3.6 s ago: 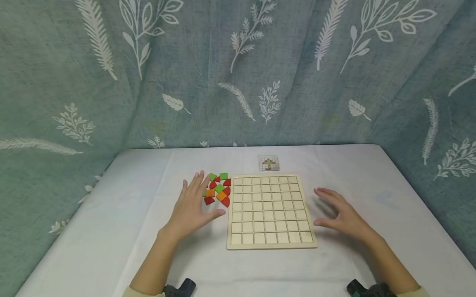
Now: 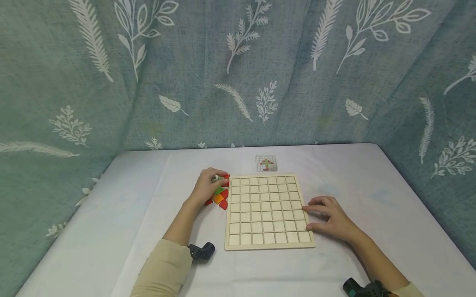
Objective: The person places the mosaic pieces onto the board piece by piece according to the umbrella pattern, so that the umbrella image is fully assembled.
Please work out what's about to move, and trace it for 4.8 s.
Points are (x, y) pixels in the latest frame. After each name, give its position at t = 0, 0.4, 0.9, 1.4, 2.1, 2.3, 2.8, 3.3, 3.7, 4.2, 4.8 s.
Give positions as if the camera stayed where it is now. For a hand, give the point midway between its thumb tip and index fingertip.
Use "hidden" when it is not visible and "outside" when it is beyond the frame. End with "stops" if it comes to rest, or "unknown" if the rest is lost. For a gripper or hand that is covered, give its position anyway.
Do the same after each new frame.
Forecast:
red triangle mosaic piece: (226, 177) (237, 178) (249, 179) (255, 180) (264, 187) stops
left hand: (219, 177) (229, 179) (241, 179) (248, 181) (255, 187) (255, 186) (255, 189) (252, 187) (241, 191) (226, 185) (202, 180)

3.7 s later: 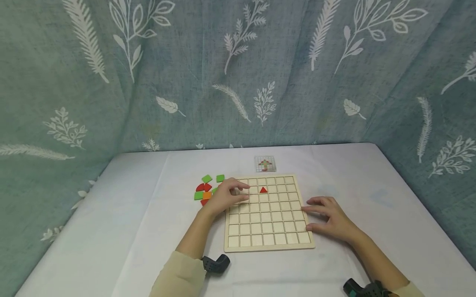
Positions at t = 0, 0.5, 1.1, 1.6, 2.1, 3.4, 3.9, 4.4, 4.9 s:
red quarter-circle mosaic piece: (200, 187) (200, 187) (200, 187) (200, 187) (201, 186) (217, 186) (230, 189) (245, 193) (252, 197)
left hand: (240, 192) (224, 187) (201, 181) (194, 186) (195, 186) (212, 185) (225, 188) (240, 194) (245, 196)

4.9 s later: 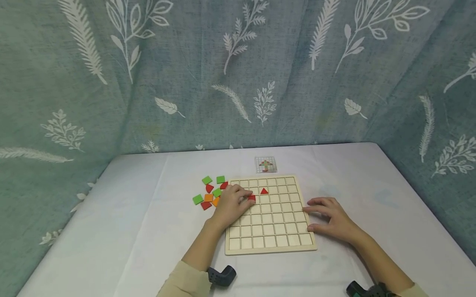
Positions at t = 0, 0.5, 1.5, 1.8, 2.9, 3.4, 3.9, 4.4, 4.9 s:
red quarter-circle mosaic piece: (206, 205) (206, 205) (206, 205) (206, 205) (206, 205) (206, 205) (208, 203) (221, 199) (237, 199)
left hand: (246, 197) (246, 198) (246, 199) (241, 196) (201, 201) (196, 207) (198, 204) (211, 201) (227, 201)

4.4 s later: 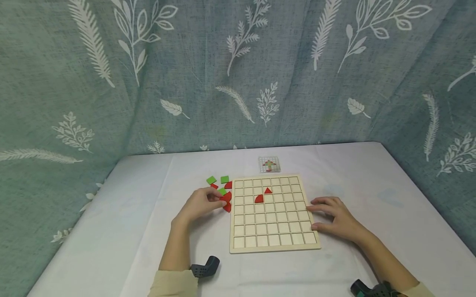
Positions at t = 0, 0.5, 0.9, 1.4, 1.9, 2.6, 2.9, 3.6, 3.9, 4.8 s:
red quarter-circle mosaic piece: (225, 198) (240, 198) (254, 200) (267, 198) (277, 198) stops
left hand: (215, 201) (231, 200) (244, 201) (258, 198) (268, 197) (269, 196) (268, 196) (254, 192) (245, 190) (209, 183)

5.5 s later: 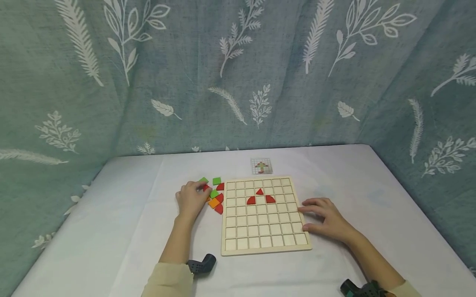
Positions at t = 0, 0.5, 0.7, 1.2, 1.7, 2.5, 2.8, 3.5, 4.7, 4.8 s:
red quarter-circle mosaic piece: (205, 187) (205, 187) (205, 187) (203, 187) (203, 187) (227, 194) (233, 200) (239, 208) (243, 210) (243, 210)
left hand: (201, 185) (200, 186) (200, 187) (198, 186) (199, 186) (222, 196) (228, 202) (235, 209) (233, 207) (231, 206)

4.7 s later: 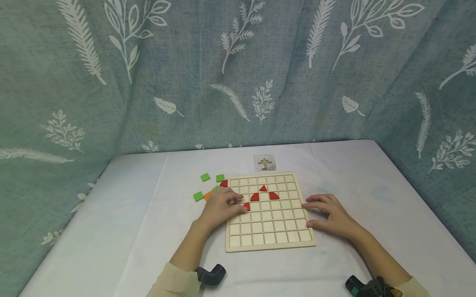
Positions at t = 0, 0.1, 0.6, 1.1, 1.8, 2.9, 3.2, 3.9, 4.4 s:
red quarter-circle mosaic piece: (223, 206) (223, 206) (223, 206) (223, 206) (222, 204) (249, 202) (257, 203) (277, 201) (286, 203)
left hand: (236, 204) (234, 203) (218, 204) (214, 206) (212, 206) (237, 203) (244, 204) (266, 202) (273, 203)

